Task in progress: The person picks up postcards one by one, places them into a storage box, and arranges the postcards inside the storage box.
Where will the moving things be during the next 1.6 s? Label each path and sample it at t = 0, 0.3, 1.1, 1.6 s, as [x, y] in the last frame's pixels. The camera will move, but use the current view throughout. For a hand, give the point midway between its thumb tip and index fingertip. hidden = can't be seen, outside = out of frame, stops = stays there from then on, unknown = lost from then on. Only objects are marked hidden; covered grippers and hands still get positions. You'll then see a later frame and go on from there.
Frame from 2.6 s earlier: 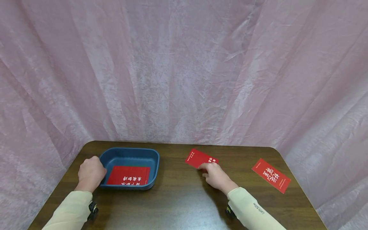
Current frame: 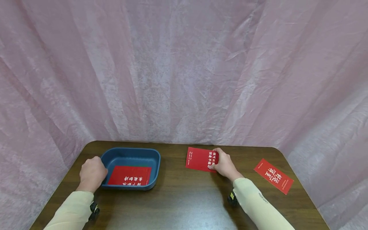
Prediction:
red postcard with two lines of white text: [202, 160] [202, 159] [187, 149] [165, 147]
right hand: [209, 158] [209, 156] [195, 146] [174, 144]

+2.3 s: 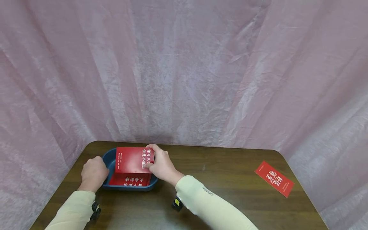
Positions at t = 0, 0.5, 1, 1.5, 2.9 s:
red postcard with two lines of white text: [135, 160] [130, 169] [126, 174] [127, 175] [131, 177]
right hand: [144, 156] [138, 164] [136, 171] [138, 176] [155, 156]

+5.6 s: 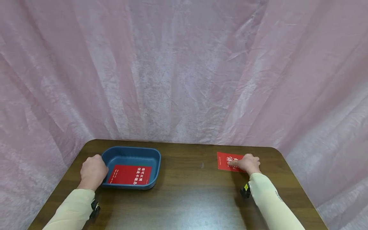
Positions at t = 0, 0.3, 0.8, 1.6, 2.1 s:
red postcard with four large characters: [236, 163] [236, 163] [233, 164] [220, 158] [208, 151]
right hand: [237, 162] [237, 163] [235, 164] [228, 153] [217, 148]

